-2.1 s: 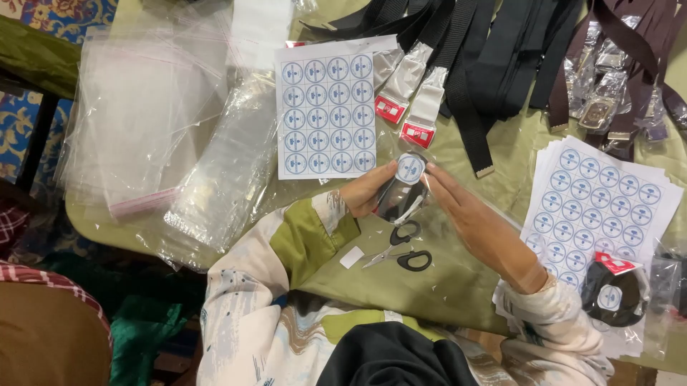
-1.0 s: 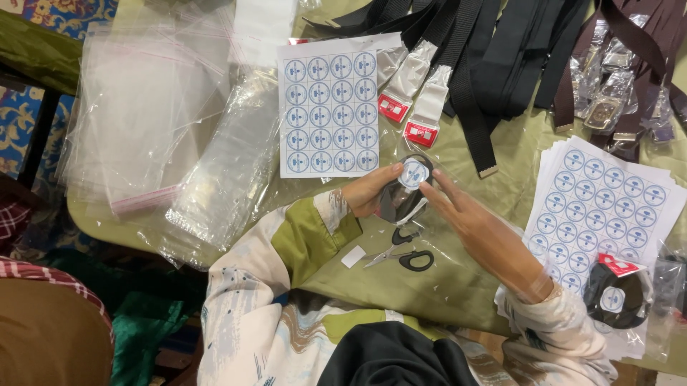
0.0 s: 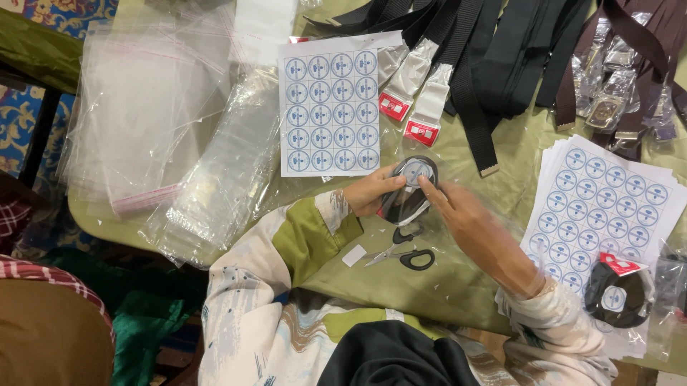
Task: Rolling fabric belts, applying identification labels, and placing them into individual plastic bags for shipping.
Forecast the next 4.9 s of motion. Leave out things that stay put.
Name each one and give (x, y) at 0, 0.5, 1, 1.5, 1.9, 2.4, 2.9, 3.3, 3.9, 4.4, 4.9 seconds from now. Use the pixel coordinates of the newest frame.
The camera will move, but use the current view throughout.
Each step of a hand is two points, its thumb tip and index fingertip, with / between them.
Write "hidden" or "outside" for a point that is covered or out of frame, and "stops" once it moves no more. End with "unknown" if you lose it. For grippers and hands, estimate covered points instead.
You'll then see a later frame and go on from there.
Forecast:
rolled black belt with round sticker: (408, 191) (408, 191) (401, 180) (384, 158) (394, 169) (459, 210) (437, 208) (434, 202) (436, 190) (431, 188) (438, 190)
clear plastic bag: (448, 217) (448, 217) (452, 206) (460, 164) (468, 191) (517, 167) (477, 154) (470, 146) (450, 165) (440, 175) (443, 183)
left hand: (405, 179)/(418, 170) (404, 183)/(415, 170) (397, 165)/(415, 152) (369, 140)/(407, 139) (374, 149)/(410, 147) (403, 189)/(418, 148) (417, 182)/(413, 176) (410, 171)/(406, 164) (405, 156)/(405, 159) (397, 159)/(402, 144) (399, 177)/(402, 178)
right hand: (446, 208)/(427, 182) (443, 207)/(426, 181) (471, 216)/(441, 192) (522, 223)/(534, 200) (427, 216)/(429, 195) (533, 190)/(519, 193) (495, 188)/(481, 182) (487, 183)/(489, 187) (499, 183)/(503, 180) (488, 188)/(495, 176) (499, 197)/(500, 198)

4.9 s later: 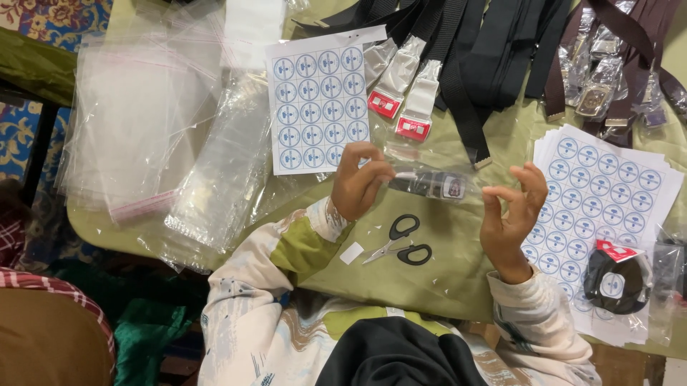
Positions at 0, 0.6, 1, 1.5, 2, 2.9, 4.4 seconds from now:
rolled black belt with round sticker: (427, 184) (443, 215) (443, 193) (438, 192) (446, 187) (445, 188) (454, 184)
clear plastic bag: (432, 177) (446, 206) (445, 185) (440, 184) (449, 176) (451, 177) (458, 173)
left hand: (387, 173)/(391, 174) (419, 234)/(428, 192) (418, 204)/(421, 176) (412, 208)/(419, 171) (401, 172)/(378, 153) (400, 169)/(398, 172) (396, 171)/(392, 172)
right hand: (488, 188)/(488, 190) (514, 187)/(526, 180) (507, 186)/(476, 162) (468, 202)/(474, 165) (483, 195)/(484, 162) (481, 195)/(485, 159) (490, 191)/(494, 157)

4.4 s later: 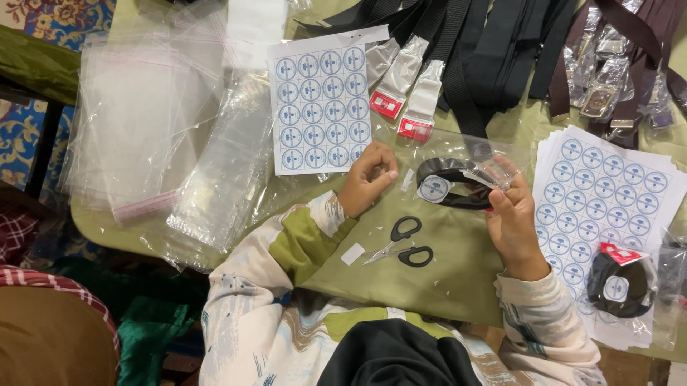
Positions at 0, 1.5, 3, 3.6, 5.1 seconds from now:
rolled black belt with round sticker: (456, 184) (449, 187) (450, 187) (452, 186) (443, 189)
right hand: (492, 192)/(496, 158) (486, 193)/(489, 159) (484, 193)/(489, 160) (486, 192)/(489, 160) (476, 194)/(482, 163)

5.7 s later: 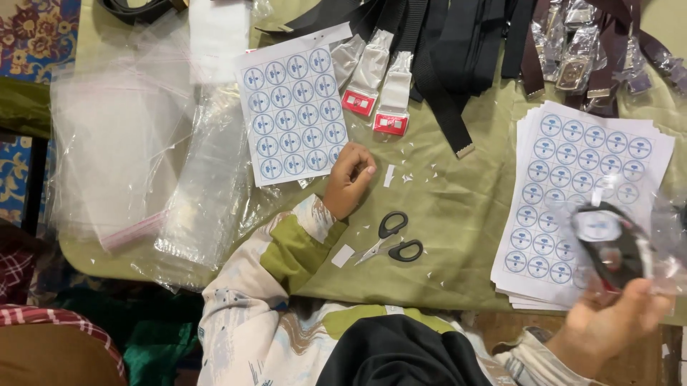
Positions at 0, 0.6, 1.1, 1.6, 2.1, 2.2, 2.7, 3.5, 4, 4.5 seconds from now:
rolled black belt with round sticker: (612, 247) (642, 251) (641, 248) (642, 248) (631, 245) (631, 244) (638, 253) stops
clear plastic bag: (620, 238) (636, 247) (637, 244) (639, 245) (627, 242) (627, 242) (643, 255) stops
long black belt with wrapped buckle and red tag: (411, 29) (411, 29) (411, 29) (411, 29) (411, 29) (411, 29) (411, 29) (406, 29) (391, 106) (437, 207)
left hand: (372, 166)/(372, 171) (369, 167)/(369, 172) (369, 169)/(370, 172) (370, 169)/(371, 173) (364, 176)/(366, 158) (366, 177)/(368, 150) (376, 174)/(365, 138) (382, 181)/(389, 158) (382, 208)/(406, 180) (341, 323)/(330, 317)
right hand: (642, 283)/(661, 271) (654, 283)/outside (642, 284)/outside (639, 283)/outside (611, 251)/(665, 242) (611, 250)/(662, 241) (611, 227)/(684, 219) (397, 127)/(396, 127) (406, 249)/(381, 250) (440, 202)/(434, 207)

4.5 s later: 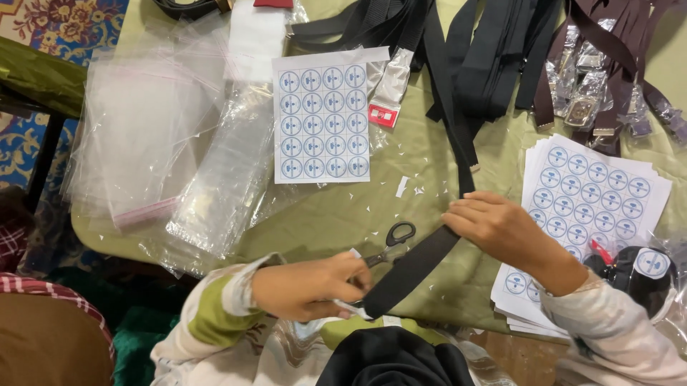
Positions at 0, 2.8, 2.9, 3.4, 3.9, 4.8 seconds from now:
long black belt with wrapped buckle and red tag: (459, 214) (417, 221) (417, 223) (361, 209) (348, 203) (331, 227)
left hand: (353, 318)/(342, 311) (321, 175)/(329, 140) (392, 205)/(408, 164) (466, 265)/(476, 265) (424, 177)/(423, 163) (368, 157)/(374, 151)
right hand: (454, 217)/(448, 221) (648, 341)/(625, 303) (592, 297)/(601, 318) (529, 290)/(493, 290) (452, 190)/(443, 184) (413, 210)/(408, 203)

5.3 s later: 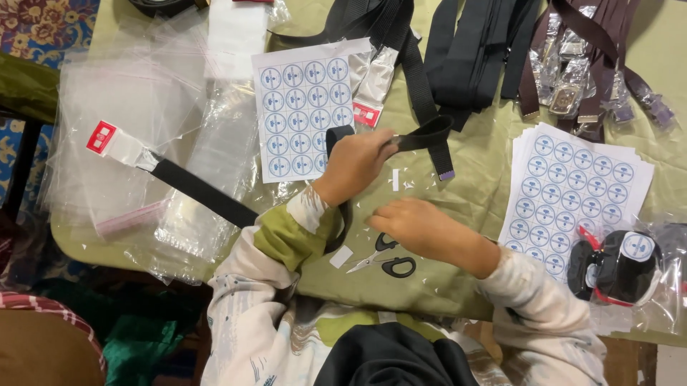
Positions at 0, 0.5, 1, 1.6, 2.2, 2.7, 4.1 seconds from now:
long black belt with wrapped buckle and red tag: (341, 214) (336, 187) (333, 179) (334, 176) (339, 178) (340, 179) (347, 221)
left hand: (395, 150)/(393, 144) (399, 160)/(402, 155) (408, 162)/(400, 159) (415, 179)/(410, 176) (409, 184)/(409, 160) (407, 166)/(410, 159) (405, 173)/(396, 163)
right hand: (384, 215)/(375, 214) (422, 187)/(422, 157) (429, 173)/(433, 165) (409, 201)/(408, 192) (424, 180)/(438, 178) (424, 181)/(435, 167) (414, 201)/(413, 194)

